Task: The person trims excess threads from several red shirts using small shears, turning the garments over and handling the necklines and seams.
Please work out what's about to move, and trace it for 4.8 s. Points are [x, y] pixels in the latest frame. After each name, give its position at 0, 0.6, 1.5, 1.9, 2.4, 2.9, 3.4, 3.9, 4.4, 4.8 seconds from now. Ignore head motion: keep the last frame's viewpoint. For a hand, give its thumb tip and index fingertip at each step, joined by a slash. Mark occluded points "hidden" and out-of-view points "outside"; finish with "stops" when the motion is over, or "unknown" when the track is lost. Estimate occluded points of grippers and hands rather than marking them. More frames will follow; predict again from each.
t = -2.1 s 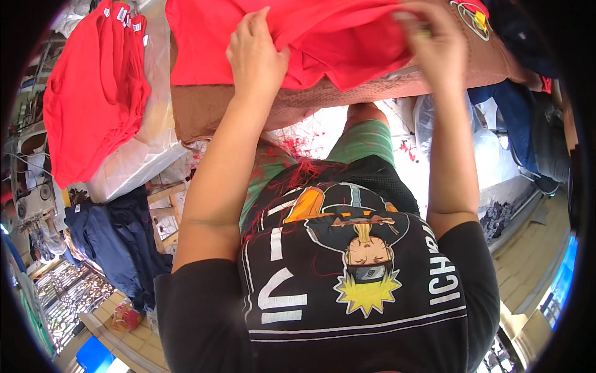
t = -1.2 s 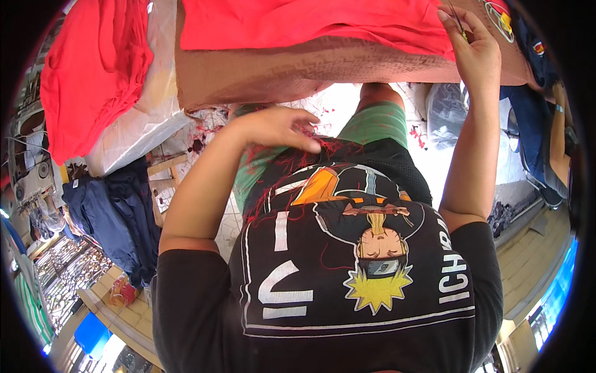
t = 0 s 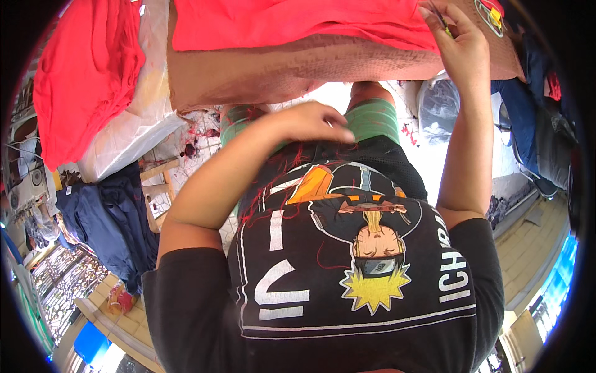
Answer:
red T-shirt: [303, 19] outside [318, 1] [318, 4] outside [319, 1] outside [319, 7] [316, 7] [309, 4]
small yellow-handled thread shears: [443, 23] [345, 21] [471, 38] [415, 24] [334, 22] [336, 30] [332, 18] [317, 43] [309, 48] [324, 24]
left hand: [349, 137]/[340, 127] [321, 26]/[314, 4] [231, 69]/[227, 65] [319, 54]/[313, 37] [314, 42]/[308, 32] [302, 27]/[304, 31] [292, 28]/[294, 51] [288, 55]/[283, 46] [277, 43]/[279, 46] [256, 68]/[247, 75]
right hand: [425, 11]/[426, 7] [346, 24]/[336, 4] [456, 38]/[450, 28] [515, 268]/[508, 306] [329, 28]/[328, 15] [336, 36]/[330, 22] [329, 24]/[325, 13] [313, 46]/[307, 37] [310, 51]/[303, 42] [324, 33]/[316, 16]

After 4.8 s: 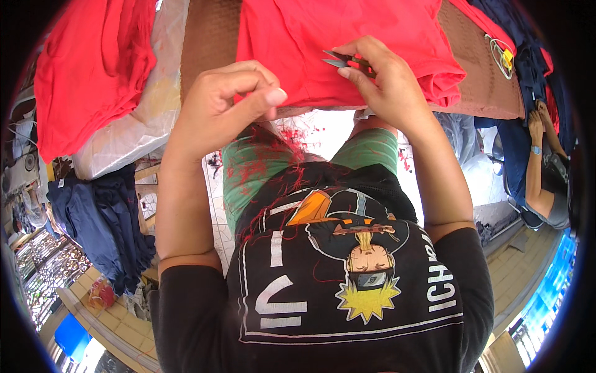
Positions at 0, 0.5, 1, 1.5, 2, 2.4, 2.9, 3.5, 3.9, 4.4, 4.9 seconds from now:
red T-shirt: [335, 37] [332, 32] [342, 35] [342, 31] [343, 32] [340, 35] [340, 34] [340, 32] [334, 35] [345, 4] [367, 14]
small yellow-handled thread shears: [347, 62] [426, 62] [441, 34] [351, 68] [361, 62] [354, 71] [354, 74] [349, 77] [425, 45] [487, 49] [452, 37]
left hand: [281, 109]/[268, 112] [204, 44]/[217, 40] [266, 48]/[267, 36] [315, 60]/[311, 53] [331, 98]/[325, 91] [320, 75]/[316, 73] [323, 80]/[318, 73] [323, 72]/[317, 74] [167, 26]/[217, 29] [102, 36]/[99, 30] [59, 80]/[47, 71]
right hand: [345, 72]/[341, 52] [402, 56]/[403, 46] [417, 30]/[427, 18] [346, 70]/[343, 62] [352, 67]/[350, 58] [347, 75]/[344, 67] [346, 78]/[342, 68] [346, 79]/[341, 68] [409, 45]/[412, 31] [477, 43]/[478, 38] [434, 27]/[448, 25]

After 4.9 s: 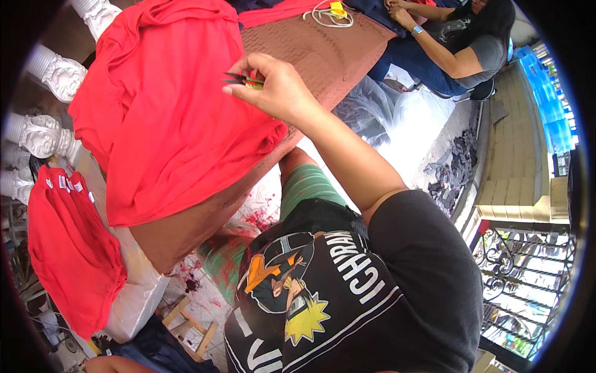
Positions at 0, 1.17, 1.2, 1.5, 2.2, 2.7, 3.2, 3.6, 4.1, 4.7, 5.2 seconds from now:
red T-shirt: [186, 135] [148, 107] [146, 112] [178, 149] [186, 152] [184, 159] [179, 160] [186, 166] [186, 171] [186, 168] [181, 169]
small yellow-handled thread shears: [245, 80] [249, 13] [252, 17] [261, 107] [264, 110] [263, 113] [267, 114] [278, 121] [272, 162] [273, 161] [278, 140]
left hand: [66, 281]/[53, 277] [115, 207]/[105, 191] [92, 231]/[84, 215] [124, 224]/[105, 211] [247, 143]/[237, 137] [231, 134]/[241, 139] [243, 154]/[231, 145] [244, 170]/[241, 166] [254, 182]/[253, 176] [258, 182]/[254, 176] [241, 186]/[239, 176]
right hand: [226, 92]/[237, 73] [230, 21]/[238, 23] [230, 27]/[241, 31] [247, 114]/[265, 123] [249, 121]/[255, 118] [249, 125]/[253, 121] [252, 122]/[258, 118] [263, 128]/[267, 119] [276, 166]/[268, 156] [277, 164]/[268, 153] [279, 144]/[263, 131]

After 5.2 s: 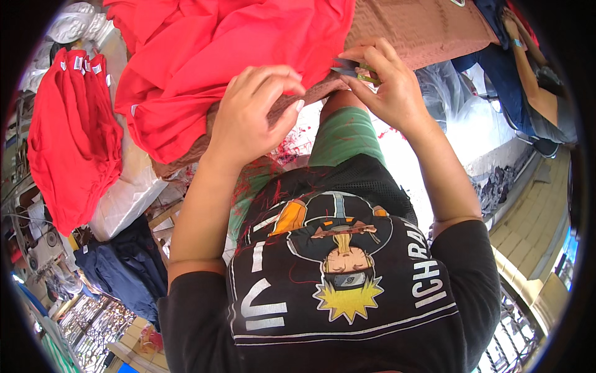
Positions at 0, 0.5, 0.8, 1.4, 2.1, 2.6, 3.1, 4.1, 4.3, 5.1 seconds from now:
red T-shirt: [223, 58] [227, 51] [228, 50] [220, 53] [223, 28] [242, 21] [236, 38] [228, 38] [230, 39] [233, 46]
small yellow-handled thread shears: [357, 71] [356, 37] [352, 34] [322, 53] [394, 48] [345, 47] [373, 48] [365, 30] [366, 29] [388, 49]
left hand: [293, 103]/[296, 90] [290, 66]/[290, 54] [304, 75]/[297, 63] [292, 49]/[293, 51] [290, 45]/[291, 40] [308, 56]/[305, 33] [316, 57]/[309, 34] [325, 40]/[322, 30] [331, 45]/[328, 37] [332, 49]/[330, 48]
right hand: [354, 76]/[344, 53] [333, 44]/[331, 40] [331, 41]/[332, 38] [322, 59]/[320, 41] [375, 43]/[374, 30] [327, 48]/[329, 41] [350, 50]/[345, 44] [340, 32]/[336, 35] [341, 31]/[338, 35] [373, 50]/[371, 37]

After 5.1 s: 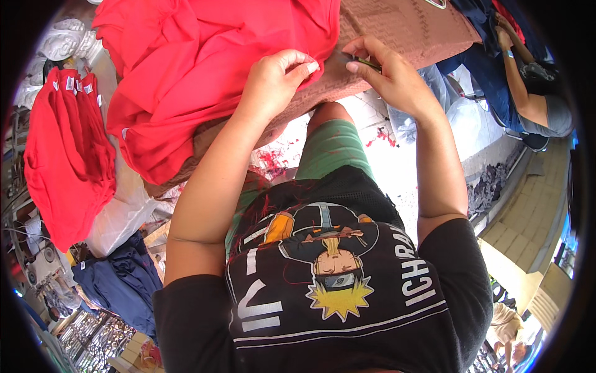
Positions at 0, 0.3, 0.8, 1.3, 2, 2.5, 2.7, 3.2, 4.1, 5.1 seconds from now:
red T-shirt: [214, 70] [214, 72] [211, 72] [212, 64] [202, 75] [194, 80] [197, 85] [176, 68] [216, 59] [208, 61]
small yellow-handled thread shears: [365, 62] [351, 68] [333, 75] [380, 52] [345, 34] [349, 32] [346, 33] [348, 33] [354, 54] [339, 77]
left hand: [311, 66]/[310, 64] [310, 64]/[310, 65] [318, 74]/[316, 75] [315, 63]/[319, 57] [247, 123]/[226, 126] [230, 131]/[216, 121] [239, 134]/[225, 132] [267, 69]/[277, 45] [304, 82]/[293, 53] [299, 82]/[286, 55]
right hand: [350, 64]/[348, 51] [345, 75]/[341, 65] [335, 81]/[331, 73] [361, 55]/[360, 48] [326, 38]/[327, 61] [330, 31]/[319, 53] [327, 32]/[318, 55] [328, 37]/[321, 56] [325, 54]/[319, 62] [323, 84]/[331, 65]

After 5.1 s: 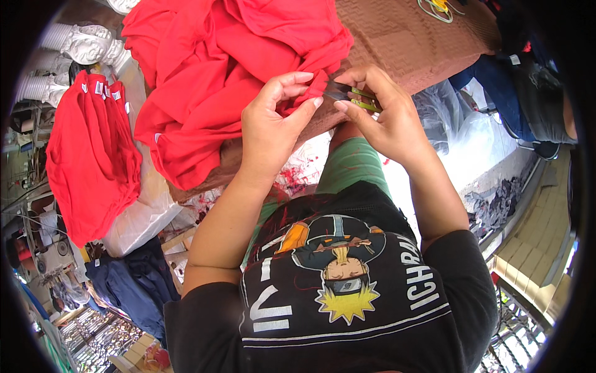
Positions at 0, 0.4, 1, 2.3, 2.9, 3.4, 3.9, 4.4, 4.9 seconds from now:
red T-shirt: [237, 79] [240, 80] [245, 61] [254, 80] [261, 70] [254, 75] [253, 86] [250, 67] [261, 72]
small yellow-handled thread shears: [352, 96] [359, 85] [376, 56] [379, 109] [440, 44] [365, 54] [352, 83] [363, 76] [379, 59]
left hand: [317, 101]/[306, 76] [320, 106]/[312, 89] [313, 50]/[311, 39] [168, 118]/[166, 115] [165, 101]/[167, 100] [328, 71]/[326, 59] [317, 69]/[316, 69] [322, 98]/[325, 106] [321, 83]/[333, 61]
right hand: [338, 103]/[345, 85] [348, 93]/[354, 76] [361, 55]/[365, 57] [362, 114]/[372, 113] [425, 33]/[424, 32] [358, 57]/[357, 44] [345, 85]/[342, 78] [355, 83]/[357, 68] [363, 60]/[362, 50]

